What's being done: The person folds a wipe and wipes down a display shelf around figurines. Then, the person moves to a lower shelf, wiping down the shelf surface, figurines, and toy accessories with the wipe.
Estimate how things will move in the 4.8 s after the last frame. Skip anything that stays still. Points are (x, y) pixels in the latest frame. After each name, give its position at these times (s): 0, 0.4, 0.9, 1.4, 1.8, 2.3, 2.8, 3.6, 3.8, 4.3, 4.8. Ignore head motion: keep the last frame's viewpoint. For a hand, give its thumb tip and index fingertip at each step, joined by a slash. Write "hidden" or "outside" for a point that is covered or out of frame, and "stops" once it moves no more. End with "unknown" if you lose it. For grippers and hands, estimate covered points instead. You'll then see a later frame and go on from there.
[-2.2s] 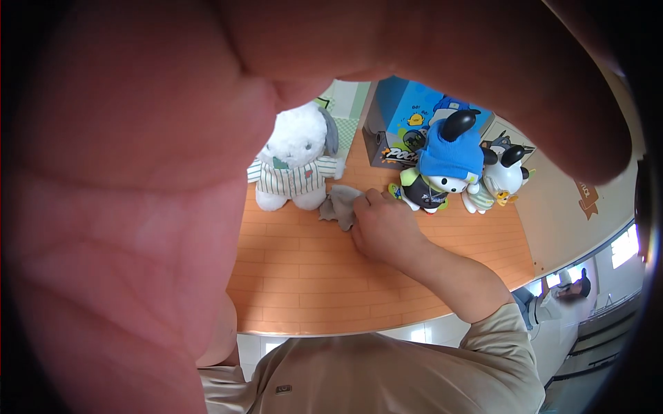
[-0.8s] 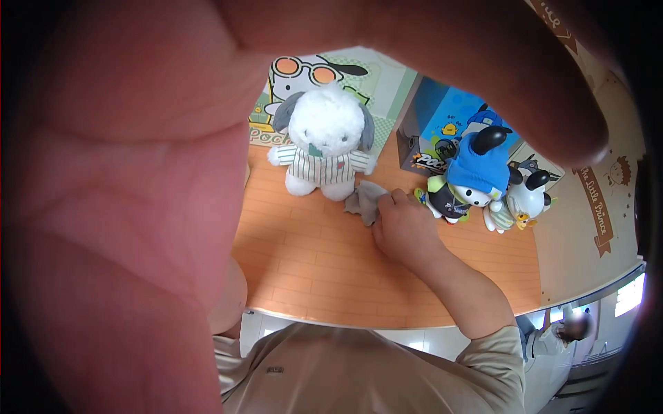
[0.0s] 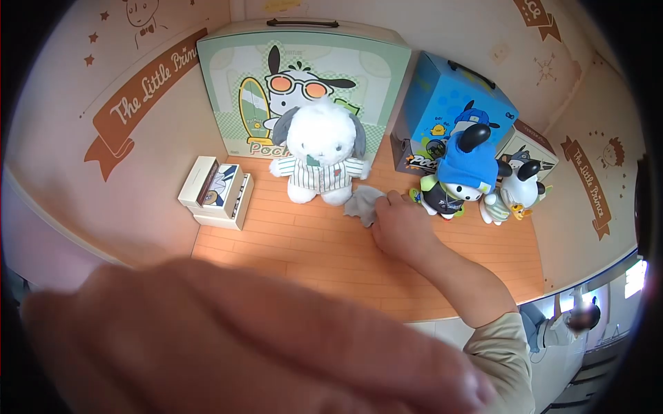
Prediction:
white cleaning wipe: (364, 204) (364, 205) (365, 204) (363, 204) (364, 204) (364, 204) (365, 204) (363, 204) (362, 203) (362, 203) (350, 227)
left hand: (113, 336)/(93, 250) (99, 335)/(85, 263) (38, 325)/(19, 239) unknown
right hand: (379, 219)/(383, 209) (379, 218)/(383, 209) (381, 216)/(385, 208) (381, 218)/(384, 210) (379, 219)/(384, 210) (380, 218)/(386, 209) (380, 218)/(385, 209) (377, 217)/(383, 209) (377, 219)/(383, 211) (378, 216)/(380, 210) (359, 239)/(351, 232)

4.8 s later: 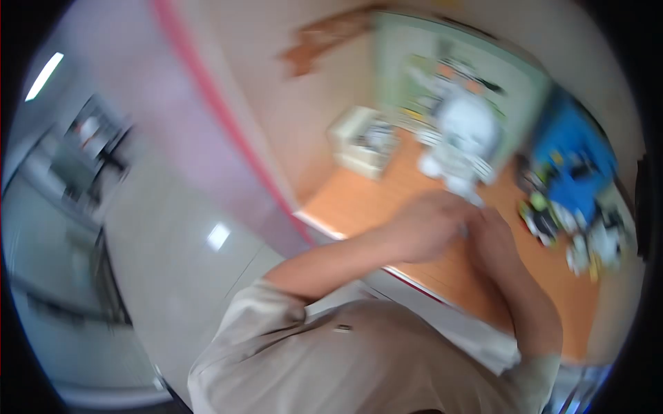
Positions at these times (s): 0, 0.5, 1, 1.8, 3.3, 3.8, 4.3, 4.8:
white cleaning wipe: (465, 213) (447, 230) (424, 250) (427, 235) (402, 200) (351, 299) hidden hidden
left hand: (454, 233)/(468, 221) (447, 217)/(448, 213) (407, 251)/(412, 251) (409, 233)/(418, 234) (387, 209)/(392, 207) (338, 294)/(353, 297) (354, 278)/(355, 276) (342, 299)/(354, 291)
right hand: (469, 227)/(464, 219) (460, 226)/(453, 216) (437, 265)/(426, 258) (441, 250)/(433, 243) (411, 223)/(407, 220) (375, 303)/(373, 301) (425, 276)/(410, 268) (418, 299)/(427, 288)

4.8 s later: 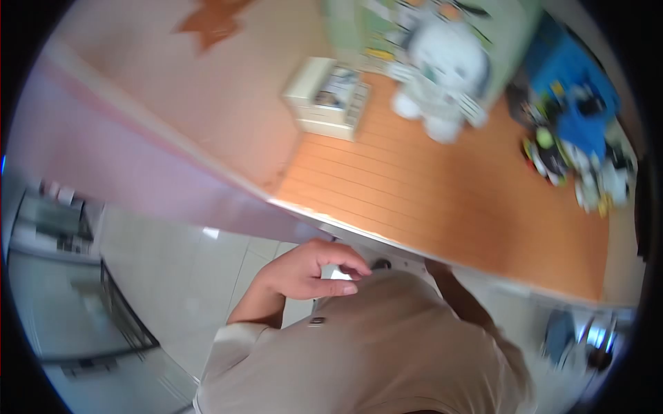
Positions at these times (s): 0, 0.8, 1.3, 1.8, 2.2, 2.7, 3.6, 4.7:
left hand: (350, 288)/(361, 278) (335, 164)/(333, 169) (339, 164)/(337, 166) (335, 175)/(337, 173) (303, 175)/(308, 171) (322, 165)/(323, 166) (306, 196)/(308, 185) (363, 184)/(334, 164)
right hand: (425, 247)/(432, 233) (424, 243)/(429, 234) (451, 215)/(446, 203) (479, 242)/(468, 228) (483, 248)/(470, 234) (484, 218)/(469, 204) (430, 244)/(433, 234) (422, 248)/(425, 238)

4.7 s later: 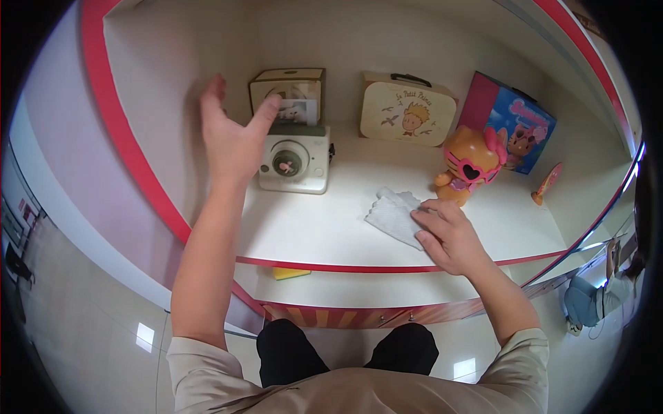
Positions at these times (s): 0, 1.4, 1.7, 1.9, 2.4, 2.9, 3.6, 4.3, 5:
white cleaning wipe: (399, 217) (275, 213) (254, 237) (252, 230) (246, 214) (251, 207) (426, 221) (307, 214) (378, 203)
left hand: (270, 102)/(219, 81) (267, 119)/(240, 111) (256, 130)/(250, 130) (266, 194)/(256, 182) (275, 271)/(241, 226) (277, 249)/(254, 204) (447, 278)/(428, 239) (311, 262)/(297, 226) (342, 249)/(326, 218)
right hand: (420, 234)/(417, 215) (275, 258)/(267, 210) (248, 262)/(241, 227) (244, 265)/(242, 241) (262, 278)/(251, 238) (242, 266)/(242, 222) (396, 264)/(399, 232) (287, 298)/(287, 235) (368, 244)/(379, 205)

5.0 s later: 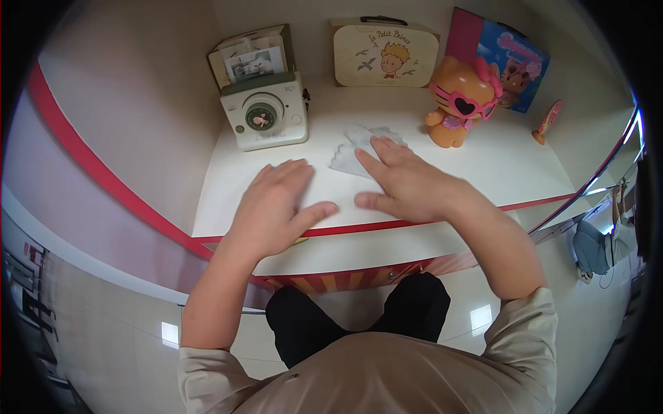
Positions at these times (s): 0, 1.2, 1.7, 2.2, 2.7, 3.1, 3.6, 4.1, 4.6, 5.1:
white cleaning wipe: (364, 151) (339, 140) (341, 97) (385, 93) (428, 184) (495, 159) (472, 142) (439, 163) (456, 112) (470, 114)
tan Hello Kitty figurine with pink sunglasses: (462, 102) (462, 102) (462, 102) (462, 102) (462, 102) (458, 100) (460, 102) (435, 86) (426, 75) (433, 80)
left hand: (329, 207)/(308, 176) (359, 200)/(343, 166) (346, 133)/(342, 125) (344, 136)/(342, 130) (387, 144)/(380, 114) (452, 141)/(443, 107) (461, 136)/(459, 117) (448, 122)/(443, 110) (450, 98)/(443, 99) (454, 100)/(449, 103)
right hand: (359, 197)/(366, 153) (372, 160)/(350, 160) (360, 122)/(357, 124) (378, 122)/(381, 125) (456, 215)/(437, 186) (509, 184)/(490, 165) (486, 158)/(468, 144) (458, 180)/(450, 168) (453, 134)/(453, 127) (466, 137)/(471, 127)

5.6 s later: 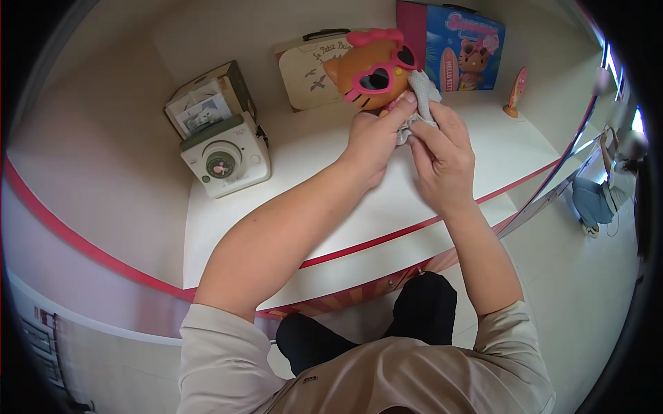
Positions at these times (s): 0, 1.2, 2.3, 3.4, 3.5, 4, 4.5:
white cleaning wipe: (418, 106) (427, 147) (409, 154) (407, 90) (410, 92) (446, 154) (460, 167)
tan Hello Kitty figurine with pink sunglasses: (380, 81) (402, 76) (338, 65) (359, 79) (360, 83) (368, 92) (369, 94)
left hand: (409, 97)/(411, 97) (416, 90)/(413, 85) (362, 77)/(352, 72) (376, 102)/(360, 91) (377, 107)/(361, 95) (380, 115)/(368, 100) (349, 145)/(326, 135)
right hand: (419, 134)/(414, 116) (440, 109)/(404, 109) (404, 177)/(402, 150) (388, 107)/(391, 106) (391, 108)/(393, 105) (442, 189)/(426, 171) (464, 192)/(457, 176)

